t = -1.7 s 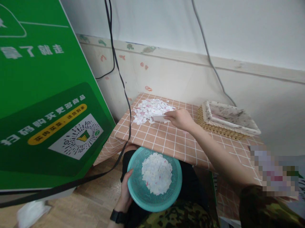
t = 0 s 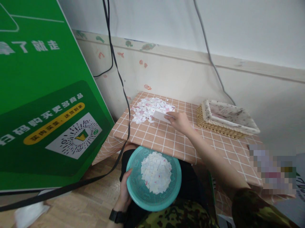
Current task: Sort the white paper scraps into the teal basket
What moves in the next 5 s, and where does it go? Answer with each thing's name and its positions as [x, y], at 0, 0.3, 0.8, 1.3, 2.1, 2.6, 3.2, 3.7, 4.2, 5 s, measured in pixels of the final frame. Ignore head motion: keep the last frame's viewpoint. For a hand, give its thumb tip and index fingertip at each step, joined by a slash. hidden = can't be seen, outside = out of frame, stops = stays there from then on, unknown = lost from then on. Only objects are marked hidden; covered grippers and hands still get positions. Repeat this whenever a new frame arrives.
white scraper card: [162, 117] [162, 122] [162, 125] [161, 127] [189, 130] [183, 129] [173, 120] [178, 122] [186, 120] [183, 122]
right hand: [168, 116]/[166, 116] [170, 122]/[168, 121] [171, 123]/[168, 123] [170, 126]/[167, 125] [194, 126]/[193, 127] [187, 125]/[185, 125] [180, 117]/[178, 119] [184, 118]/[181, 119] [189, 116]/[187, 119] [188, 119]/[185, 119]

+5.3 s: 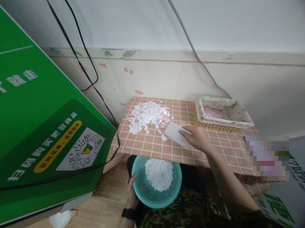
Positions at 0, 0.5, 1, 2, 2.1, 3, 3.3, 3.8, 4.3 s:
teal plastic basket: [157, 180] [157, 180] [156, 179] [157, 179] [157, 179] [157, 180] [157, 182] [152, 183] [150, 183]
white scraper card: [178, 135] [176, 132] [175, 130] [162, 134] [159, 131] [157, 141] [174, 141] [161, 139] [167, 141]
left hand: [137, 174]/[140, 173] [137, 174]/[140, 172] [136, 174]/[139, 172] [136, 174]/[139, 172] [136, 175]/[139, 172] [136, 174]/[139, 172] [136, 173]/[139, 171] [130, 170]/[135, 169] [128, 168]/[132, 165]
right hand: [182, 130]/[178, 130] [180, 129]/[177, 129] [180, 128]/[178, 127] [168, 133]/[166, 132] [164, 131]/[163, 131] [166, 142]/[163, 141] [179, 140]/[176, 138] [166, 134]/[164, 133] [171, 137]/[169, 138]

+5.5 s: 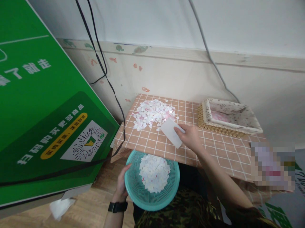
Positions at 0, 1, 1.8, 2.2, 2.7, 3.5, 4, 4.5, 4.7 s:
white scraper card: [172, 132] [171, 130] [166, 127] [170, 125] [171, 126] [175, 126] [175, 125] [172, 128] [178, 125]
right hand: [177, 128]/[174, 127] [175, 126]/[173, 127] [170, 122]/[170, 126] [174, 121]/[175, 125] [175, 121]/[176, 126] [179, 121]/[179, 124] [178, 121]/[178, 124] [177, 123]/[176, 125] [182, 121]/[180, 122]

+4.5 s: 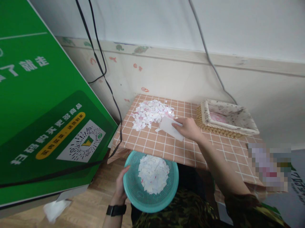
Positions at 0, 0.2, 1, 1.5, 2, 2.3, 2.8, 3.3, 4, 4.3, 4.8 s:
white scraper card: [171, 128] [177, 126] [176, 126] [177, 127] [176, 127] [175, 125] [170, 129] [176, 132] [166, 136] [174, 139] [181, 140]
right hand: [176, 123]/[176, 126] [181, 121]/[179, 122] [180, 121]/[178, 121] [182, 122]/[179, 121] [181, 121]/[179, 121] [180, 120]/[178, 120] [176, 123]/[174, 124] [180, 129]/[178, 129] [172, 133]/[169, 132] [177, 134]/[176, 137] [185, 135]/[182, 136]

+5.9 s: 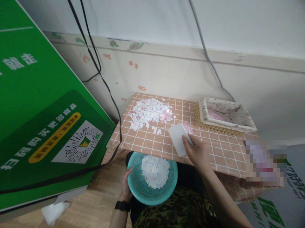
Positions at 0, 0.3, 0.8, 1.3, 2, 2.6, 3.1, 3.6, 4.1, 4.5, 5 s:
white scraper card: [180, 139] [173, 141] [178, 135] [171, 135] [172, 142] [183, 138] [158, 131] [166, 138] [173, 142] [170, 143] [164, 140]
small cluster of white paper scraps: [157, 130] [157, 130] [157, 130] [157, 130] [157, 130] [157, 130] [154, 133] [151, 136] stops
right hand: [184, 138]/[183, 138] [179, 140]/[177, 137] [182, 133]/[181, 133] [176, 133]/[175, 132] [176, 140]/[176, 140] [185, 137]/[185, 137] [166, 131]/[164, 129] [171, 137]/[168, 135] [178, 139]/[176, 140] [174, 140]/[173, 139] [170, 140]/[171, 144]

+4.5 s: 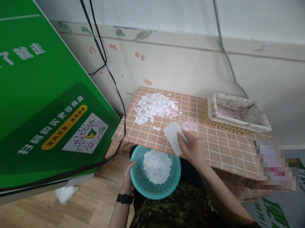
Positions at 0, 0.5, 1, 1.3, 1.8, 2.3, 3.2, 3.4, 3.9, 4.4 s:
white scraper card: [175, 138] [169, 135] [169, 134] [165, 132] [162, 141] [182, 148] [194, 132] [175, 125] [164, 134] [160, 142]
small cluster of white paper scraps: [159, 130] [159, 130] [159, 130] [159, 130] [159, 130] [159, 130] [159, 130] [159, 130] [157, 140] [156, 148]
right hand: [180, 135]/[178, 134] [176, 135]/[176, 139] [176, 134]/[178, 139] [175, 137]/[174, 139] [170, 149]/[165, 143] [188, 151]/[188, 148] [200, 130]/[198, 126] [183, 125]/[180, 123] [175, 140]/[169, 135] [171, 148]/[165, 142]

